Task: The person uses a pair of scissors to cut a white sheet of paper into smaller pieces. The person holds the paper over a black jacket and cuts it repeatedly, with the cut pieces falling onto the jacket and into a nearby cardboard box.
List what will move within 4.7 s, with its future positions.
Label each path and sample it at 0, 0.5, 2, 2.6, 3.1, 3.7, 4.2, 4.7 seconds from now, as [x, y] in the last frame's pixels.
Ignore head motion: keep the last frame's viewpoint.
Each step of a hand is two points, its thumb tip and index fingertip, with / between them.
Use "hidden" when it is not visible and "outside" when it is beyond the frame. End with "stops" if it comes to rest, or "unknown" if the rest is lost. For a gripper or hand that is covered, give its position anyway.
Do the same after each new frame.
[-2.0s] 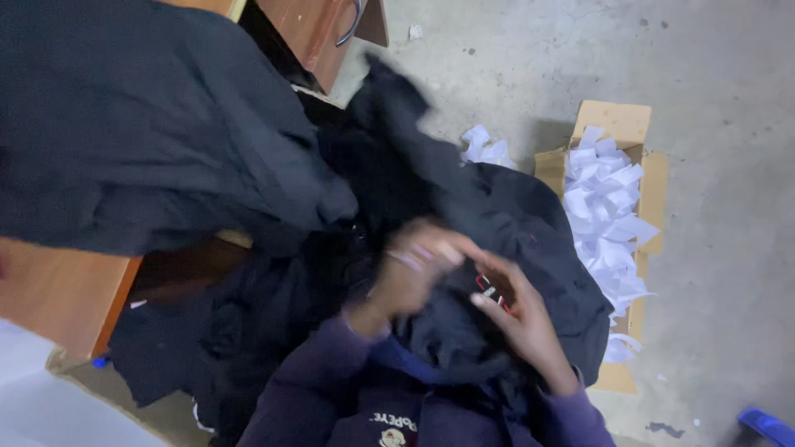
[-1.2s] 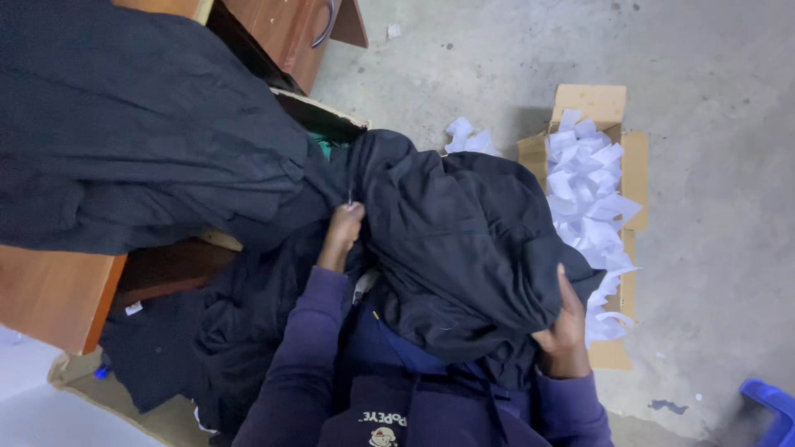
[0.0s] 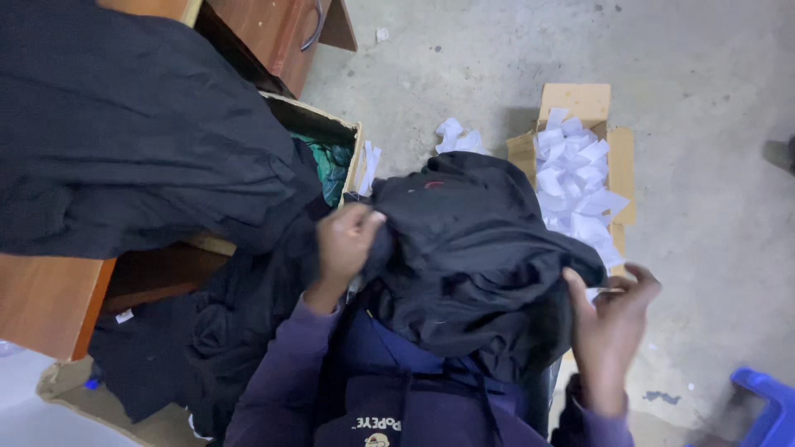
small pink-handled thread scissors: [361, 220] [475, 359] [459, 253] [463, 261] [463, 259] [460, 251] [457, 252] [462, 287]
left hand: [382, 224]/[371, 234] [507, 370]/[472, 374] [461, 271]/[463, 239] [466, 277]/[468, 253] [463, 275]/[470, 254] [462, 266]/[465, 248] [457, 273]/[459, 249] [461, 306]/[469, 287]
right hand: [571, 283]/[610, 278] [504, 232]/[506, 202] [508, 292]/[505, 272] [507, 295]/[504, 284] [504, 295]/[500, 284] [504, 302]/[494, 293] [512, 293]/[506, 278] [513, 287]/[505, 274]

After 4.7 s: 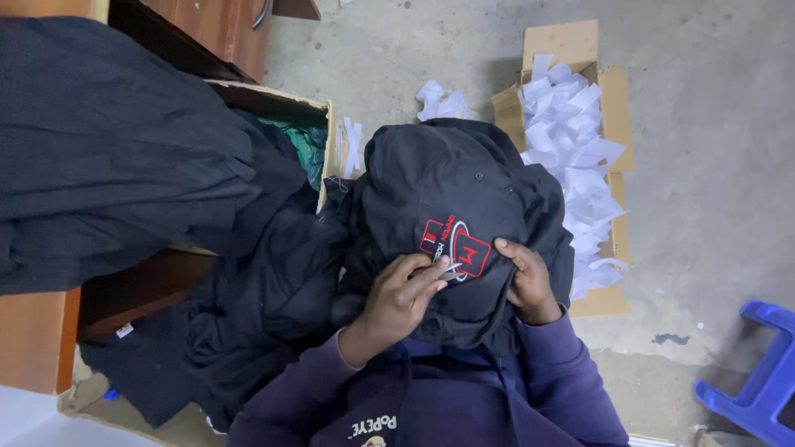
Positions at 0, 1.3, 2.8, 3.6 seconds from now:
small pink-handled thread scissors: [445, 269] [435, 249] [432, 228] [430, 226]
left hand: [446, 290]/[452, 270] [437, 271]/[438, 250] [436, 247]/[441, 229] [432, 244]/[436, 226]
right hand: [506, 256]/[497, 243] [491, 270]/[475, 260] [493, 302]/[479, 265] [499, 306]/[477, 269]

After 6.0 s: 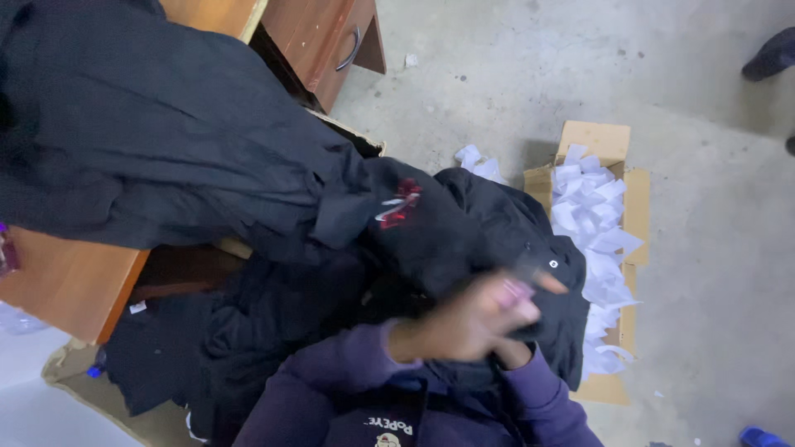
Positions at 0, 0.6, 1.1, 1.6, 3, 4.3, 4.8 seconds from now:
small pink-handled thread scissors: [513, 292] [402, 227] [471, 366] [523, 348] [445, 296] [446, 292] [446, 284]
black polo shirt with red logo: [429, 230] [467, 228] [474, 249] [473, 274] [465, 275] stops
left hand: [481, 266]/[484, 248] [401, 235]/[407, 227] [500, 383]/[475, 374] [545, 368]/[537, 362] [440, 312]/[444, 293] [441, 304]/[450, 289] [441, 298]/[452, 281]
right hand: [513, 295]/[534, 282] [534, 267]/[506, 255] [582, 186]/[590, 162] [578, 353]/[534, 331] [489, 335]/[467, 316] [483, 345]/[469, 316] [491, 354]/[473, 324]

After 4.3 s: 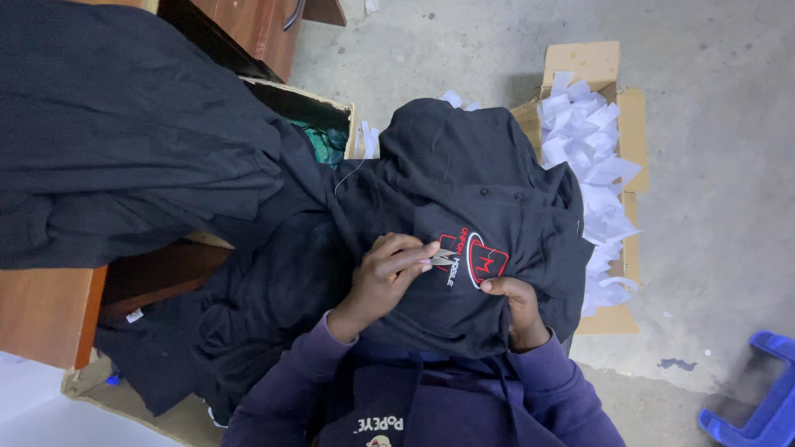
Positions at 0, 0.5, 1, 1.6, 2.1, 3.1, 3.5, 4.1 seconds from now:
small pink-handled thread scissors: [435, 258] [432, 251] [436, 258] [433, 249] [436, 256] [439, 245] [448, 253] [458, 255]
left hand: [431, 272]/[438, 255] [429, 265]/[439, 246] [429, 271]/[440, 255] [431, 266]/[439, 254] [433, 268]/[439, 260] [434, 259]/[442, 242] [446, 268]/[452, 246] [454, 276]/[458, 254]

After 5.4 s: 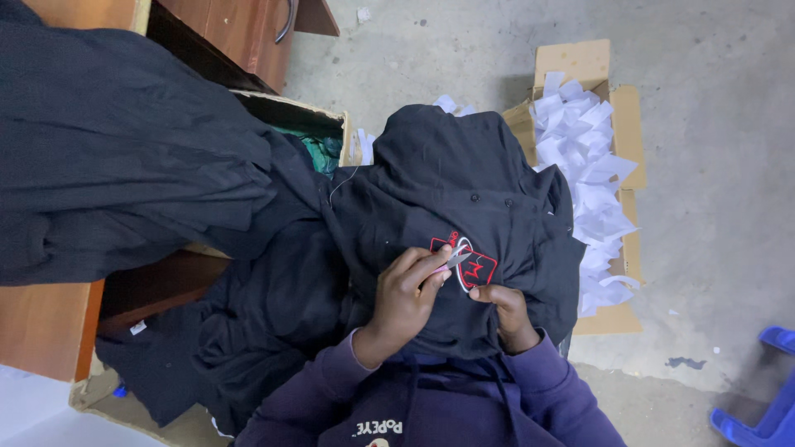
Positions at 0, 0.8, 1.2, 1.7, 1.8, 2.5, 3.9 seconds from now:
small pink-handled thread scissors: [451, 260] [443, 248] [448, 266] [447, 271] [449, 269] [454, 277] [447, 358]
left hand: [448, 276]/[453, 258] [440, 268]/[444, 250] [440, 283]/[453, 263] [441, 284]/[456, 271] [442, 285]/[458, 269] [446, 295]/[457, 277] [452, 349]/[475, 373]
right hand: [478, 305]/[472, 283] [478, 309]/[473, 283] [488, 268]/[473, 268] [491, 269]/[484, 266] [490, 269]/[484, 266] [488, 269]/[484, 270] [504, 272]/[478, 272]

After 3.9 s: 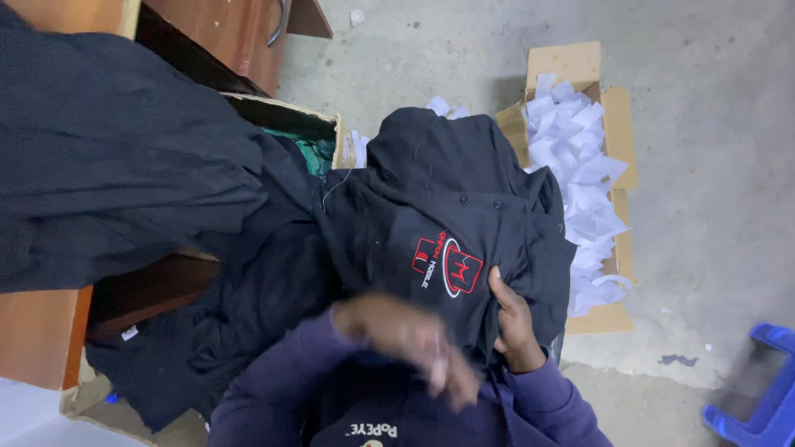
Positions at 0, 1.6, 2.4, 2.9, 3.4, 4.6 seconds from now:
small pink-handled thread scissors: [437, 366] hidden [299, 121] [400, 260] [197, 196] [438, 368]
black polo shirt with red logo: [441, 248] [465, 281] [465, 281] [465, 281] [465, 281] hidden
black polo shirt with red logo: hidden [255, 145] [288, 137] [403, 195] [383, 182] [439, 283]
left hand: [442, 358]/[465, 381] [247, 139]/[220, 160] [323, 124]/[330, 120] [419, 271]/[440, 265] [253, 173]/[265, 180] [457, 378]/[476, 381]
right hand: [495, 279]/[470, 278] [411, 258]/[408, 223] [412, 235]/[404, 219] [472, 254]/[469, 226] [482, 209]/[494, 181] [540, 234]/[541, 233]

